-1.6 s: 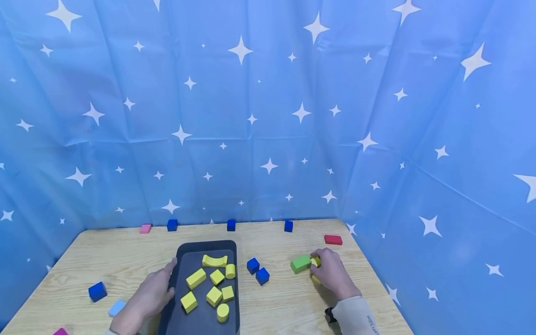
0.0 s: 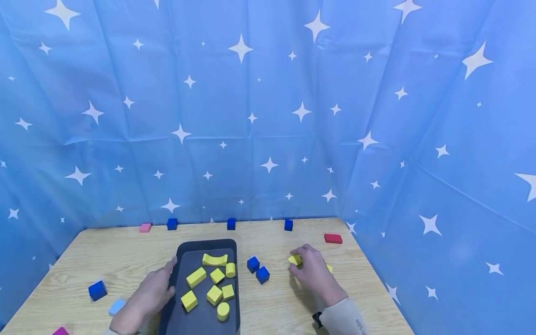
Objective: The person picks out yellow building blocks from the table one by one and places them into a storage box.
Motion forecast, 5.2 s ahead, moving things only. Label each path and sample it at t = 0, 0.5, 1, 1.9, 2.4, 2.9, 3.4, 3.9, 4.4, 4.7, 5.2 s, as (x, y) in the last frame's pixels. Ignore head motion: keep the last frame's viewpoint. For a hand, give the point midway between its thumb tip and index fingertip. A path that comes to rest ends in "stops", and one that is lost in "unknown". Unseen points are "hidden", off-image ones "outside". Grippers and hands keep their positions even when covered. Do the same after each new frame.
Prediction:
yellow rectangular block: (295, 260) (281, 264) (262, 272) (223, 296) (208, 314) (208, 321) stops
right hand: (297, 261) (282, 266) (262, 276) (223, 301) (209, 318) (207, 318) (214, 314) (229, 306) (245, 298) (259, 291) (283, 278)

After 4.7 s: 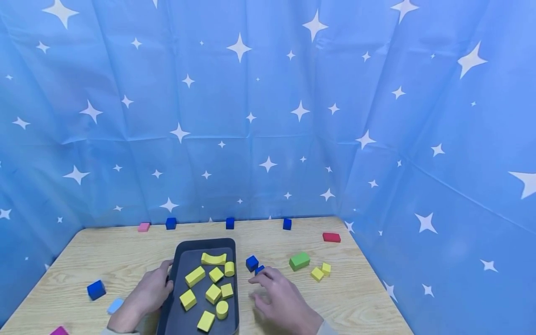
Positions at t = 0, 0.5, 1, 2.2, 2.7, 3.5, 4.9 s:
small flat yellow block: (327, 268) (327, 268) hidden (325, 266) (324, 263) (317, 260) (277, 270)
right hand: (257, 290) (281, 276) (304, 266) (327, 266) (327, 264) (320, 261) (278, 273)

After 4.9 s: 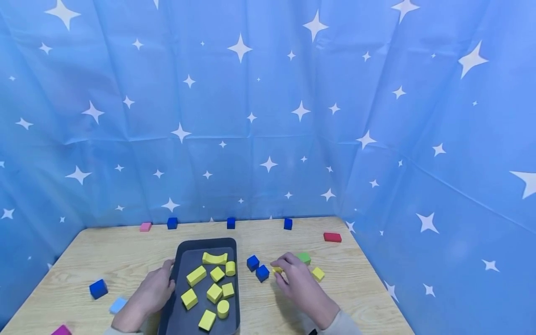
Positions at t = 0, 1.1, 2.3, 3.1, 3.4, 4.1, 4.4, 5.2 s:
small flat yellow block: (277, 270) (228, 289) (223, 325) stops
right hand: (279, 273) (232, 292) (222, 324) (247, 275) (263, 263) (303, 258) (314, 264) (318, 271)

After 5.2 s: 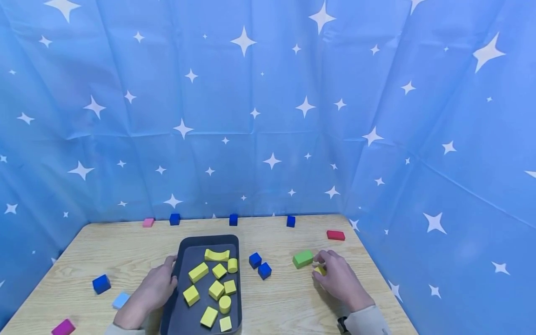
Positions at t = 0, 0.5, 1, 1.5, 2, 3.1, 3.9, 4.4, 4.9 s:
flat yellow square block: (321, 271) (319, 270) (318, 270) (317, 269) (314, 270) (304, 272) (286, 271) (270, 274) (252, 278)
right hand: (321, 269) (321, 274) (321, 273) (320, 273) (317, 273) (307, 275) (289, 276) (271, 279) (253, 283)

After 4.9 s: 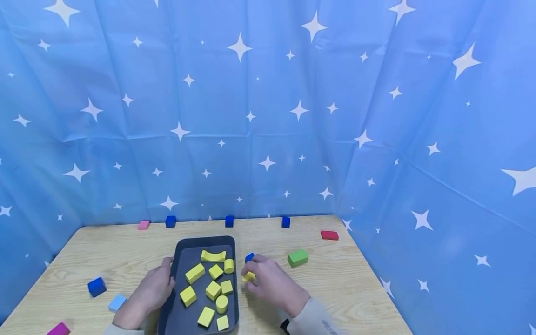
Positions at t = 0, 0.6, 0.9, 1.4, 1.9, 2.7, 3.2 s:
flat yellow square block: (249, 276) (215, 291) (202, 302) (188, 319) (187, 315) (188, 323) (188, 323)
right hand: (250, 282) (216, 296) (204, 309) (189, 325) (187, 321) (193, 318) (204, 309)

